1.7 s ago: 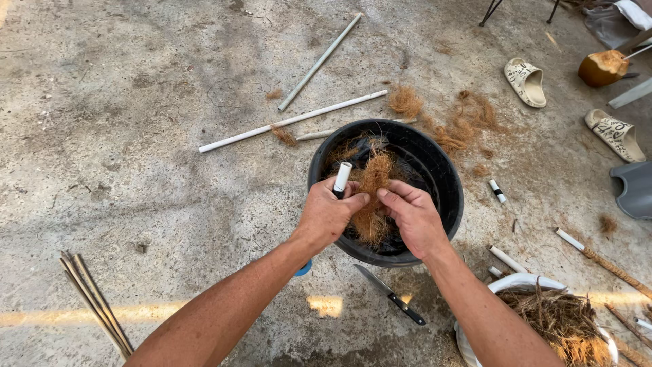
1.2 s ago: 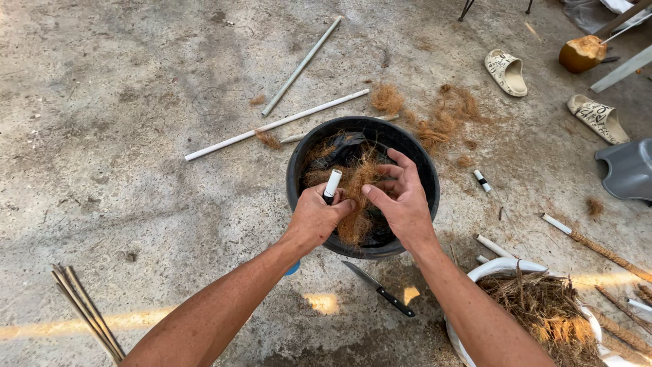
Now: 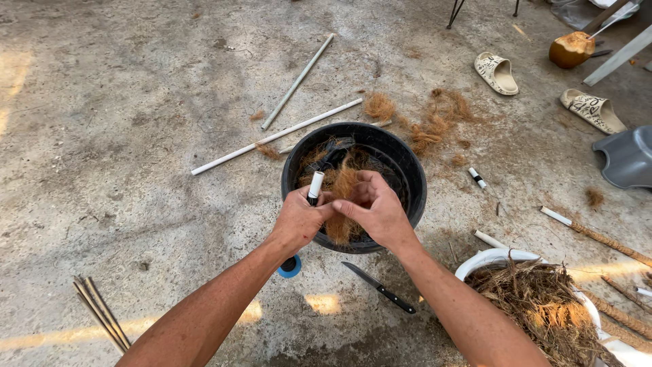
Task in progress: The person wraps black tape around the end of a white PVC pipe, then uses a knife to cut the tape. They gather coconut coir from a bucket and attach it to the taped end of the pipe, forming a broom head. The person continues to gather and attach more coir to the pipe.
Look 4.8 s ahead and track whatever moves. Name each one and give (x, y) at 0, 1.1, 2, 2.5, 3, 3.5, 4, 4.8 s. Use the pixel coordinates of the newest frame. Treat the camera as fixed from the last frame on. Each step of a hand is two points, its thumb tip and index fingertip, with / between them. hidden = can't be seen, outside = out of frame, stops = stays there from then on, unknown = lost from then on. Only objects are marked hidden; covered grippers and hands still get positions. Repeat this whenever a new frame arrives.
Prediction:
short white PVC pipe with black tape: (315, 189) (308, 176) (292, 168) (277, 160) (244, 151) (270, 178) (256, 188) (194, 297)
bundle of coconut coir: (343, 199) (332, 183) (313, 170) (308, 171) (280, 163) (299, 190) (287, 193) (234, 244)
left hand: (338, 207)/(320, 213) (328, 186)/(318, 196) (315, 181)/(302, 188) (306, 167)/(293, 172) (276, 154)/(269, 158) (297, 186)/(292, 181) (284, 198)/(266, 207) (199, 302)/(200, 302)
right hand: (344, 199)/(351, 182) (339, 183)/(342, 167) (318, 195)/(324, 176) (306, 211)/(319, 176) (352, 188)/(368, 156) (333, 194)/(345, 167) (346, 225)/(352, 187) (237, 256)/(240, 242)

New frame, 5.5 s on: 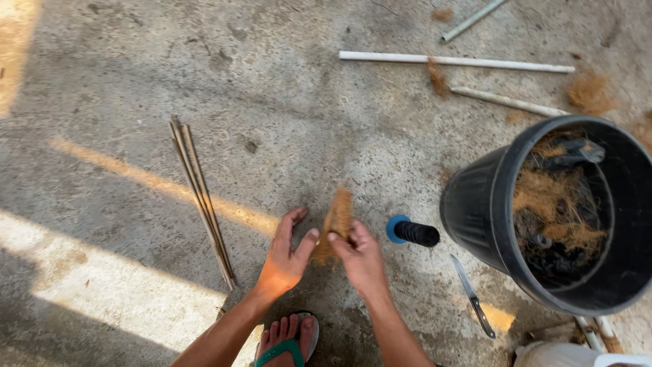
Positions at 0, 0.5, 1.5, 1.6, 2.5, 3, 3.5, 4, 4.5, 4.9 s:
black thread spool with blue base: (414, 232) (414, 232) (361, 185) (354, 180) (342, 190) (353, 198) (353, 195) (352, 189) (443, 238) (553, 316)
bundle of coconut coir: (337, 219) (282, 166) (279, 170) stops
left hand: (313, 232)/(302, 211) (284, 183)/(275, 186) (368, 210)/(374, 206) (360, 202)/(365, 197) (366, 211)/(361, 200) (371, 225)/(369, 210) (358, 203)/(353, 200) (371, 199)/(356, 188) (422, 289)/(416, 235) (318, 312)/(304, 299)
right hand: (331, 237)/(335, 218) (416, 237)/(442, 244) (435, 227)/(372, 206) (413, 236)/(375, 216) (385, 237)/(377, 229) (421, 237)/(425, 226) (388, 242)/(384, 233) (367, 238)/(404, 198) (404, 237)/(423, 225) (527, 287)/(560, 312)

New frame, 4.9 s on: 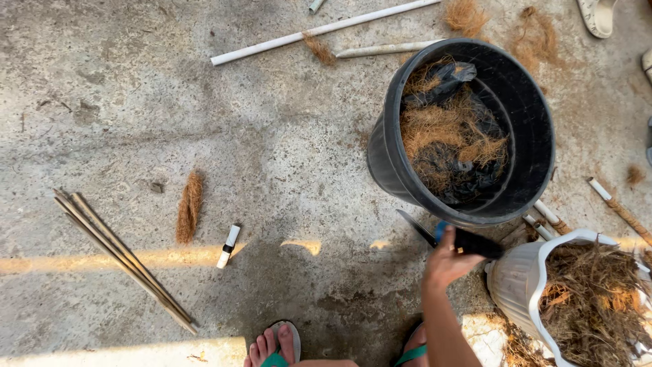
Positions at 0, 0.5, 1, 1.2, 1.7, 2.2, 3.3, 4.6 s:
black thread spool with blue base: (470, 243) (505, 236) (478, 245) stops
bundle of coconut coir: (189, 206) (189, 206) (186, 210) (186, 211) (270, 217) (277, 236) (345, 230) (345, 230)
left hand: (292, 327)/(275, 320) (295, 325)/(276, 317) (185, 232)/(156, 223) (185, 231)/(181, 231) (266, 242)/(250, 226) (265, 231)/(269, 219) (252, 216)/(255, 209) (254, 219)/(254, 177)
right hand: (449, 225)/(483, 234) (513, 228)/(511, 233) (365, 235)/(370, 238) (300, 251)/(301, 244) (275, 223)/(281, 202) (281, 232)/(281, 212) (297, 229)/(300, 213) (302, 246)/(275, 210)

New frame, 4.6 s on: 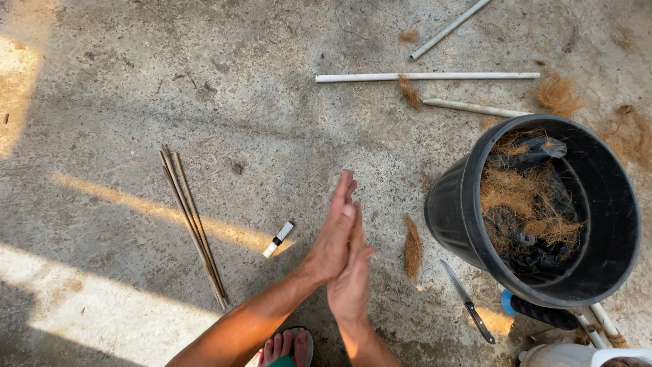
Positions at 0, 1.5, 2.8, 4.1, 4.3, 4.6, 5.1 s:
bundle of coconut coir: (413, 247) (413, 247) hidden (368, 225) (366, 227) (367, 223) (371, 216)
rolled coir strand with bent tip: hidden (353, 196) (288, 167) (255, 172) stops
left hand: (347, 208)/(346, 175) (352, 197)/(364, 191) (291, 184)/(290, 182) (362, 213)/(364, 212) (365, 221)/(365, 215) (361, 213)/(364, 211) (353, 205)/(356, 202)
right hand: (375, 247)/(354, 209) (400, 179)/(391, 159) (403, 220)/(407, 212) (381, 213)/(375, 209) (377, 215)/(374, 210) (384, 214)/(378, 212) (398, 212)/(394, 210)

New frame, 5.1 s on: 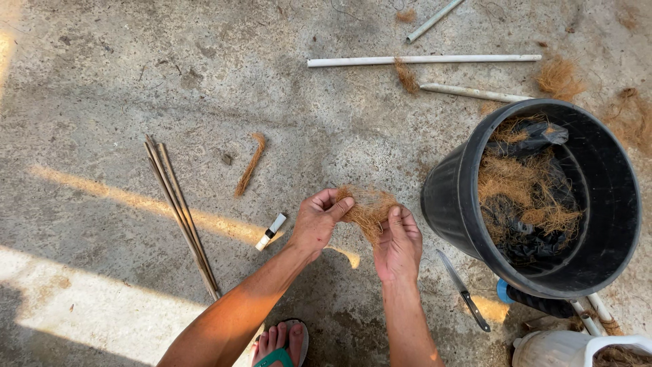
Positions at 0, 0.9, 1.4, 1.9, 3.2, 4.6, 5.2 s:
bundle of coconut coir: (369, 212) (331, 195) (327, 210) (323, 234) hidden (339, 199) (346, 203)
thin rolled coir strand: hidden (450, 172) hidden hidden hidden (256, 158) (256, 158)
left hand: (350, 201)/(353, 198) (346, 197)/(333, 170) (364, 173)/(355, 126) (360, 208)/(368, 158) (317, 157)/(321, 131) (338, 194)/(338, 197) (343, 191)/(347, 188)
right hand: (397, 209)/(393, 206) (446, 181)/(456, 165) (399, 208)/(366, 163) (429, 195)/(400, 140) (346, 206)/(328, 172) (346, 198)/(343, 193) (358, 196)/(356, 188)

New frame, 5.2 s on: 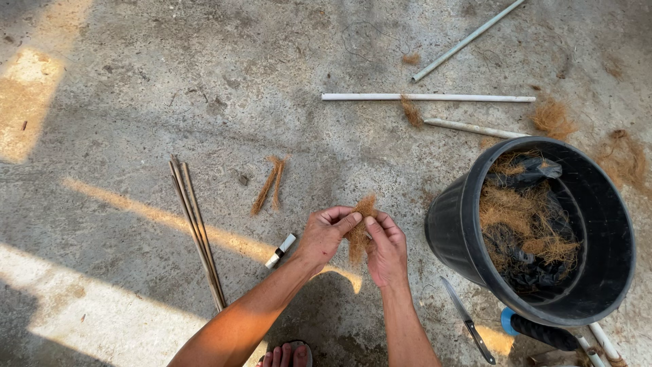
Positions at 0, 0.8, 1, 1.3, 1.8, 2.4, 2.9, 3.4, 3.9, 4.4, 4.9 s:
bundle of coconut coir: (360, 229) (369, 225) (364, 228) (365, 225) (366, 224) (360, 217) (354, 221) (340, 211) (420, 231) (400, 234) (370, 234)
left hand: (357, 217)/(360, 215) (363, 211)/(365, 211) (365, 215)/(367, 215) (364, 208)/(365, 209) (366, 209)/(367, 210) (360, 200)/(361, 199) (354, 200)/(354, 198) (323, 175)/(324, 176) (277, 159)/(278, 161) (361, 228)/(367, 220) (349, 211)/(358, 212)
right hand: (371, 223)/(368, 216) (383, 218)/(381, 213) (373, 221)/(373, 214) (381, 217)/(381, 213) (378, 216)/(377, 209) (379, 222)/(379, 220) (370, 227)/(368, 227) (359, 235)/(356, 238) (452, 238)/(447, 235) (428, 226)/(427, 223) (380, 238)/(380, 228)

